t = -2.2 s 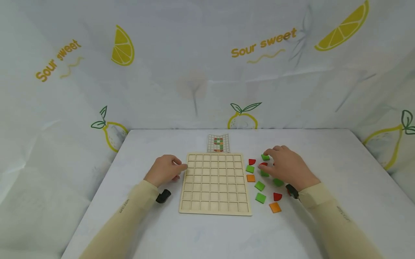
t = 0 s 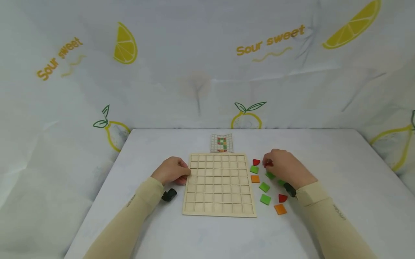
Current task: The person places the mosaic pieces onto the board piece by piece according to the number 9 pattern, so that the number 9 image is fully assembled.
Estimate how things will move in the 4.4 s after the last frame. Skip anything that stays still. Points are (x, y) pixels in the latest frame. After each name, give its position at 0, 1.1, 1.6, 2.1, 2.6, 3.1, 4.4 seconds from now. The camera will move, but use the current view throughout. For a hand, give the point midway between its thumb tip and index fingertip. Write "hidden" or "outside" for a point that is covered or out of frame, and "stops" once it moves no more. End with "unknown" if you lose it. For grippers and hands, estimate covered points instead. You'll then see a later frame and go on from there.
red quarter-circle tile: (268, 163) (210, 161) (208, 163) stops
right hand: (271, 168) (213, 165) (213, 167) (212, 167) (212, 167) (212, 168) (275, 157)

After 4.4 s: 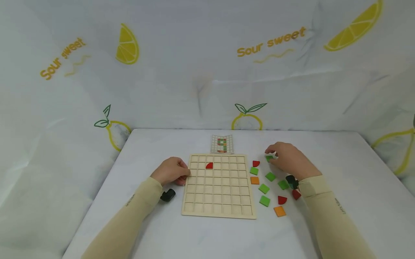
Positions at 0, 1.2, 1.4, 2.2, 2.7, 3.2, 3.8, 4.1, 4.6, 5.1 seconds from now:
green square tile: (269, 158) (270, 159) (269, 159) (263, 159) (235, 158) (220, 163) stops
right hand: (275, 159) (275, 160) (275, 160) (268, 160) (239, 159) (223, 164) (222, 166) stops

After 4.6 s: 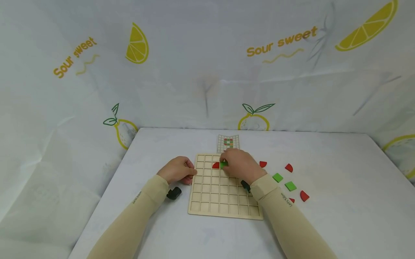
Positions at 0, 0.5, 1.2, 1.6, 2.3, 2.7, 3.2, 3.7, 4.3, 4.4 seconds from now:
right hand: (228, 167) (227, 166) (228, 166) (246, 162) (293, 167) stops

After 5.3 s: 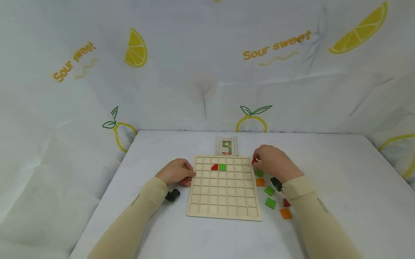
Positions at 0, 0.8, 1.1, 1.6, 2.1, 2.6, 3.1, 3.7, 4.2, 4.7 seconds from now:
red quarter-circle tile: (255, 161) (231, 165) (230, 166) stops
right hand: (259, 165) (236, 167) (236, 168) (236, 169) (236, 169) (236, 170) (238, 165) (272, 169) (283, 181) (283, 179)

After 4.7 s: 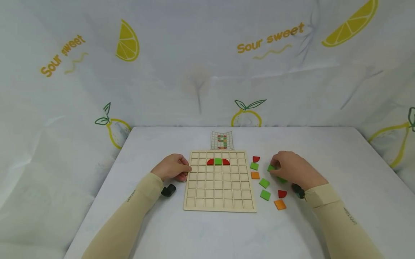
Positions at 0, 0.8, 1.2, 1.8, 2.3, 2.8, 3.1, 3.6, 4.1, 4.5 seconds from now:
green square tile: (272, 168) (242, 160) (222, 161) (209, 167) stops
right hand: (277, 172) (246, 162) (229, 164) (216, 169) (216, 169) (216, 170) (216, 170) (236, 169) (271, 174) (287, 181)

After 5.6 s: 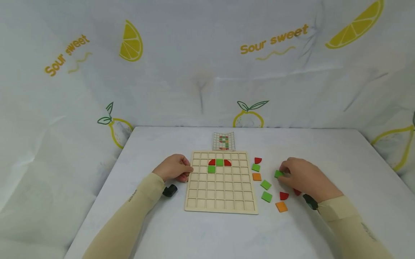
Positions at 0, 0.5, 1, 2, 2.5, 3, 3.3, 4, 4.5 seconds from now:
green square tile: (279, 174) (250, 165) (229, 165) (227, 168) stops
right hand: (286, 179) (256, 168) (236, 168) (235, 170) (234, 171) (235, 171) (235, 171) (236, 170) (260, 172)

